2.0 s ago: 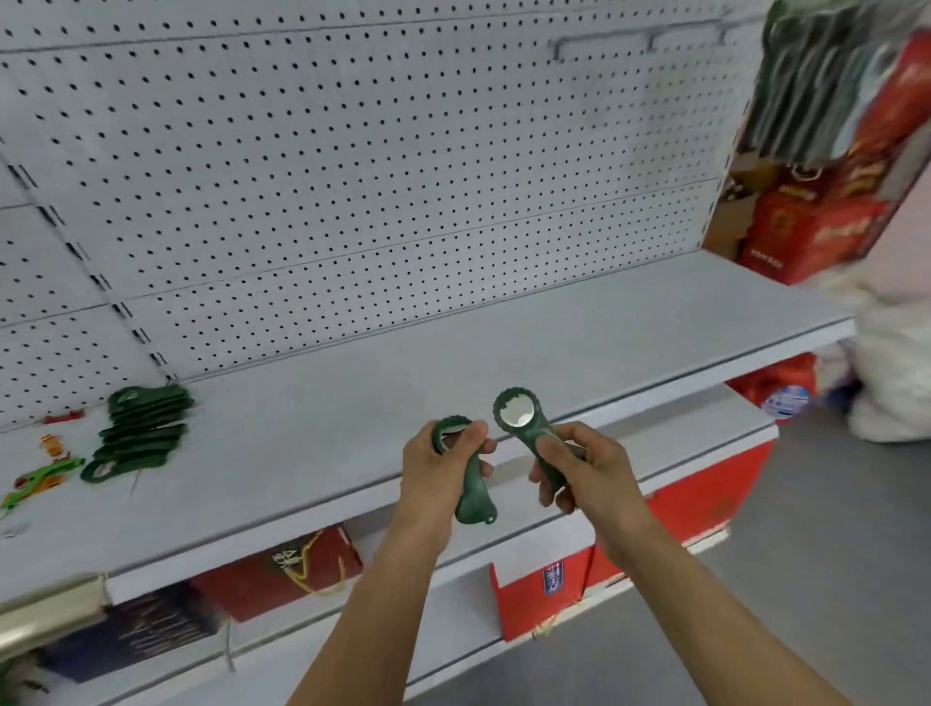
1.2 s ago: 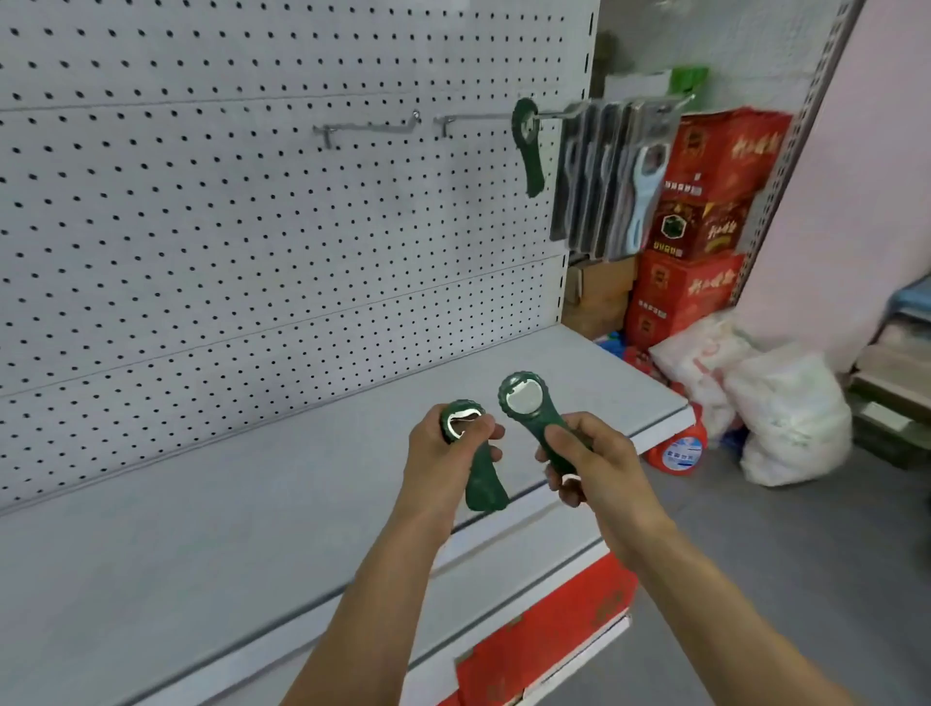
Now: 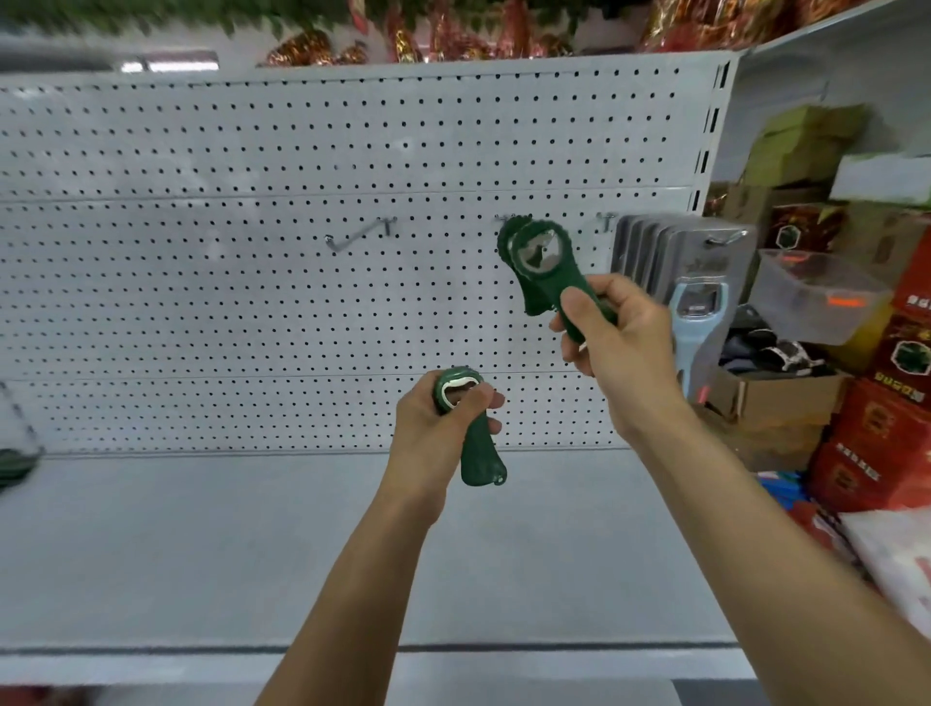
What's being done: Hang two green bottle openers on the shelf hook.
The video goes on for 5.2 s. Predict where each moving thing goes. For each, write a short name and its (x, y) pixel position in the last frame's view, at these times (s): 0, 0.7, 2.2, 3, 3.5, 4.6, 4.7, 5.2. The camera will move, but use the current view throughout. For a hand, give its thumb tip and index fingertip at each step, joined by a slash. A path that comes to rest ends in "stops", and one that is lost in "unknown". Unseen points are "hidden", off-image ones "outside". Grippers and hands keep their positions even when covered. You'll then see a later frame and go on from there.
green bottle opener: (559, 277) (533, 268) hidden hidden hidden hidden hidden hidden
green bottle opener: (473, 428) (463, 399) (539, 280) (534, 273) stops
left hand: (487, 386)/(482, 380) (476, 361)/(466, 353) (483, 444)/(475, 429) (431, 685)/(417, 648) outside outside outside outside
right hand: (570, 292)/(562, 292) (547, 290)/(540, 296) (548, 310)/(543, 305) (453, 688)/(443, 655) outside outside outside outside

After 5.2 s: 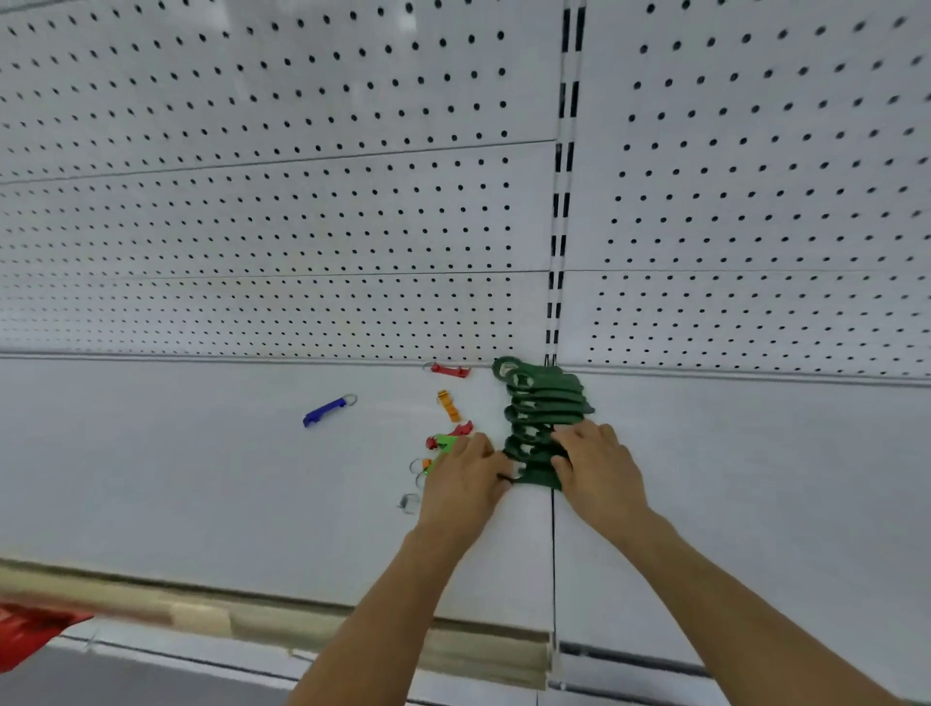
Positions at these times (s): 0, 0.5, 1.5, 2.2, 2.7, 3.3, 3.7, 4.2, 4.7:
green bottle opener: hidden (535, 453) outside hidden hidden hidden hidden hidden hidden
green bottle opener: (534, 475) (515, 471) outside outside outside hidden hidden hidden hidden
left hand: (509, 484)/(506, 472) (480, 450)/(484, 466) outside outside unknown
right hand: (558, 449)/(556, 436) (564, 463)/(561, 471) outside unknown

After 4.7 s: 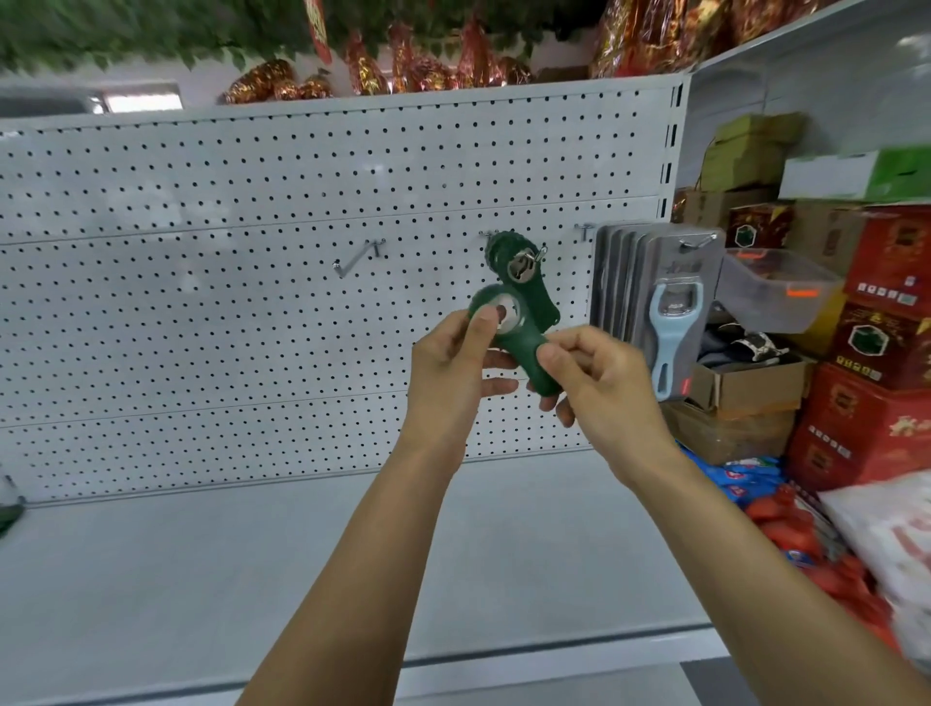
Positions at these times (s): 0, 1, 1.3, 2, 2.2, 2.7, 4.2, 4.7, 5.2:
green bottle opener: (519, 339) (535, 291) stops
left hand: (488, 312)/(508, 322) (503, 514)/(490, 486) (465, 650)/(449, 615) outside outside outside outside outside outside
right hand: (544, 349)/(537, 356) (536, 483)/(526, 467) (495, 629)/(482, 602) outside outside outside outside outside outside

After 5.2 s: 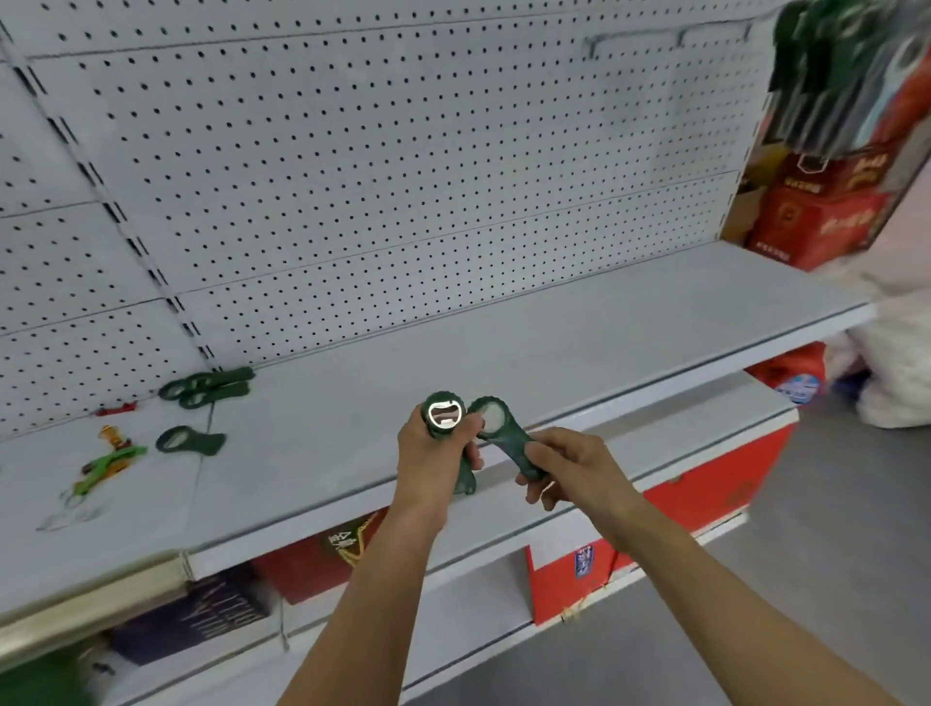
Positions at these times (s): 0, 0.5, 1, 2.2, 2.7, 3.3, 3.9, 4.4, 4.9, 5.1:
green bottle opener: (511, 438) (728, 419) (787, 317) outside (906, 30) (903, 33) hidden hidden hidden hidden
green bottle opener: (454, 441) (647, 413) (718, 324) (847, 177) (824, 167) (851, 134) (888, 27) (851, 49) stops
left hand: (478, 419)/(466, 411) (675, 397)/(660, 391) (740, 306)/(727, 304) (840, 140)/(854, 141) (819, 132)/(827, 133) (857, 102)/(863, 109) (853, 169)/(841, 158) (828, 224)/(805, 211) (789, 360)/(755, 353) (751, 415)/(717, 412)
right hand: (529, 450)/(517, 455) (727, 426)/(713, 429) (782, 327)/(772, 331) (930, 33)/(926, 27) (868, 51)/(873, 47) (871, 135)/(861, 149) (913, 31)/(918, 36) (843, 175)/(838, 176) (793, 356)/(772, 348) (755, 402)/(733, 395)

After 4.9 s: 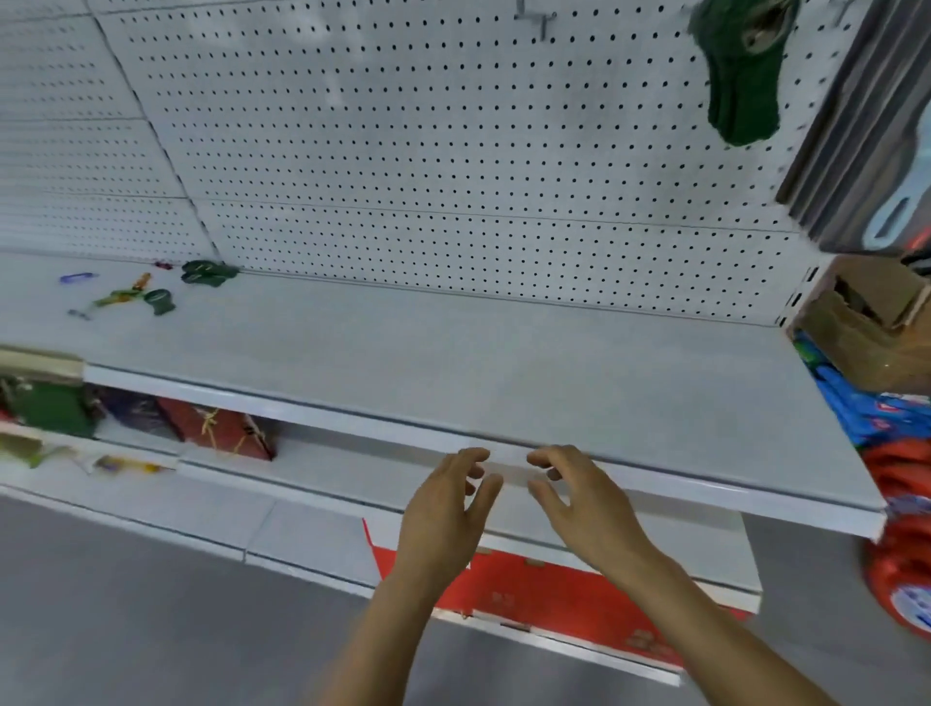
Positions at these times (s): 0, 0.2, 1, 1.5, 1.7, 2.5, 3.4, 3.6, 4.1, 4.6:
green bottle opener: hidden hidden (206, 281) (206, 281) (206, 281) (188, 288) (209, 352) (229, 391) (342, 419) (536, 356)
green bottle opener: (159, 301) (159, 301) (159, 301) (159, 301) (161, 300) (159, 286) (166, 350) (187, 387) (302, 405) (465, 349)
left hand: (500, 474)/(491, 447) (412, 501)/(408, 480) (94, 404)/(103, 396) (136, 290)/(136, 290) (162, 287)/(145, 291) (145, 289)/(151, 290) (160, 346)/(174, 343) (182, 382)/(197, 378) (299, 395)/(317, 390) (469, 338)/(479, 332)
right hand: (530, 476)/(525, 456) (446, 496)/(444, 477) (146, 396)/(148, 387) (159, 298)/(163, 295) (178, 283)/(189, 280) (187, 294)/(192, 291) (199, 358)/(197, 360) (216, 404)/(215, 403) (335, 434)/(327, 423) (534, 368)/(530, 366)

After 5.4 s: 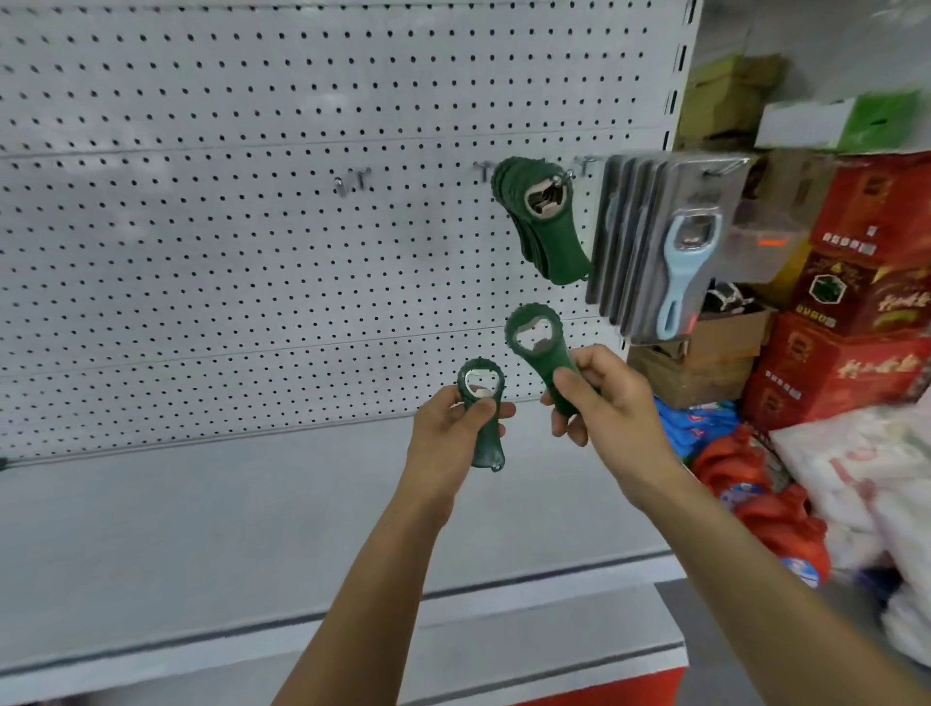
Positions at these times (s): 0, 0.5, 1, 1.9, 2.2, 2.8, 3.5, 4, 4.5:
green bottle opener: (550, 357) (587, 207) (558, 225) hidden hidden hidden hidden hidden hidden
green bottle opener: (484, 415) (498, 387) (485, 370) (564, 248) (568, 209) (561, 221) hidden hidden hidden
left hand: (487, 397)/(492, 390) (496, 370)/(495, 370) (480, 364)/(475, 357) (525, 388)/(512, 367) (517, 430)/(506, 407) (508, 472)/(486, 440) outside outside outside
right hand: (560, 372)/(557, 379) (593, 223)/(591, 227) (568, 233)/(564, 238) (581, 288)/(573, 292) (586, 244)/(580, 247) (546, 394)/(538, 385) outside/(230, 679) outside outside

